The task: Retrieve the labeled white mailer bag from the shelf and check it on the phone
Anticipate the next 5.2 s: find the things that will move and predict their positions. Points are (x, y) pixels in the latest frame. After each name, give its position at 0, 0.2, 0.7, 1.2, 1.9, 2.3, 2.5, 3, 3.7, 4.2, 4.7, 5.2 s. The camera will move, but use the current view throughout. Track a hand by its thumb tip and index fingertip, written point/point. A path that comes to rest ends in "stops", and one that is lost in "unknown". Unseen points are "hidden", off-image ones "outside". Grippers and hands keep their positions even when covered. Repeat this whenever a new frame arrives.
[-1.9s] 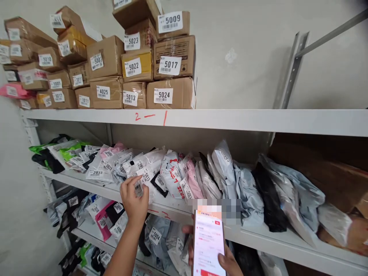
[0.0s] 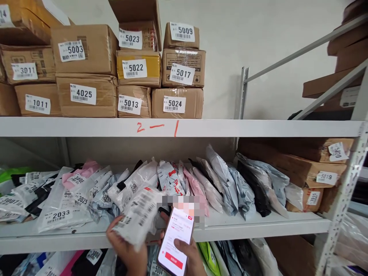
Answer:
white mailer bag labeled 5018: (138, 216) (152, 205) outside hidden hidden hidden hidden hidden hidden hidden hidden hidden
left hand: (135, 219)/(121, 219) (155, 203)/(147, 201) unknown
right hand: (177, 241)/(168, 224) (178, 233)/(169, 215) unknown

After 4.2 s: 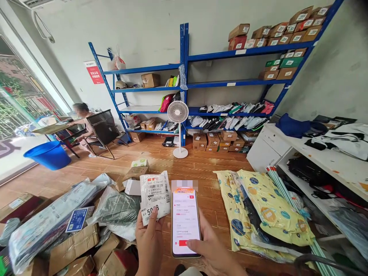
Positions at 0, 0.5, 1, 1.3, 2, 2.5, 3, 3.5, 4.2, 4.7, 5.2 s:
white mailer bag labeled 5018: (155, 196) (151, 187) (152, 188) (153, 186) (153, 187) (153, 188) (153, 188) (153, 187) stops
smartphone: (186, 222) (181, 203) (182, 202) (184, 202) (185, 203) (185, 206) (184, 206) (184, 203) (185, 201) stops
left hand: (153, 206)/(147, 201) (149, 198)/(144, 193) (153, 197)/(146, 195) (154, 195)/(145, 191) (155, 196)/(146, 192) (154, 198)/(147, 193) (154, 199)/(147, 195) (159, 197)/(148, 195) (157, 195)/(147, 194) stops
right hand: (187, 243)/(185, 204) (182, 222)/(178, 189) (184, 220)/(178, 187) (186, 221)/(180, 187) (187, 223)/(180, 186) (188, 227)/(181, 189) (188, 227)/(181, 187) (186, 222)/(181, 185) (188, 220)/(182, 185) stops

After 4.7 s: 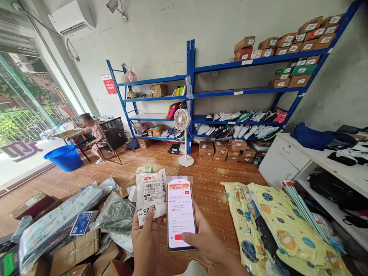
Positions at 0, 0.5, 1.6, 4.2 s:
smartphone: (181, 214) (181, 214) (181, 208) (176, 133)
left hand: (152, 207)/(144, 201) (151, 205)/(144, 203) (151, 199)/(144, 194) unknown
right hand: (181, 237)/(180, 195) (182, 236)/(181, 197) (180, 226)/(180, 190) (177, 127)/(175, 132)

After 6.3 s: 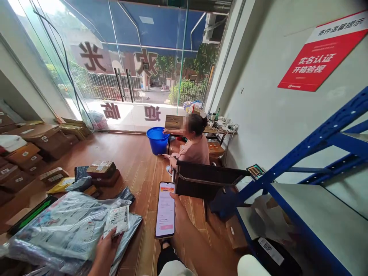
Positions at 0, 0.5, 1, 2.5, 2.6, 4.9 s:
white mailer bag labeled 5018: (117, 221) (129, 158) (145, 136) hidden hidden hidden
smartphone: hidden (146, 144) (157, 130) (168, 113) (168, 112) hidden
left hand: (117, 229)/(109, 229) (129, 162)/(125, 161) (144, 139)/(142, 137) (168, 109)/(170, 113) (168, 109)/(170, 113) unknown

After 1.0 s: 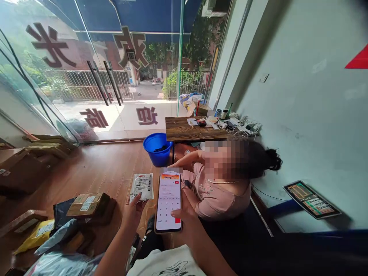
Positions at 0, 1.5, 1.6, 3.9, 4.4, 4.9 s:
smartphone: (169, 202) (175, 129) (174, 128) hidden hidden hidden
left hand: (140, 194)/(136, 191) (173, 122)/(177, 127) (174, 122)/(177, 127) unknown
right hand: (170, 214)/(171, 187) (183, 125)/(180, 126) (183, 124)/(180, 126) unknown

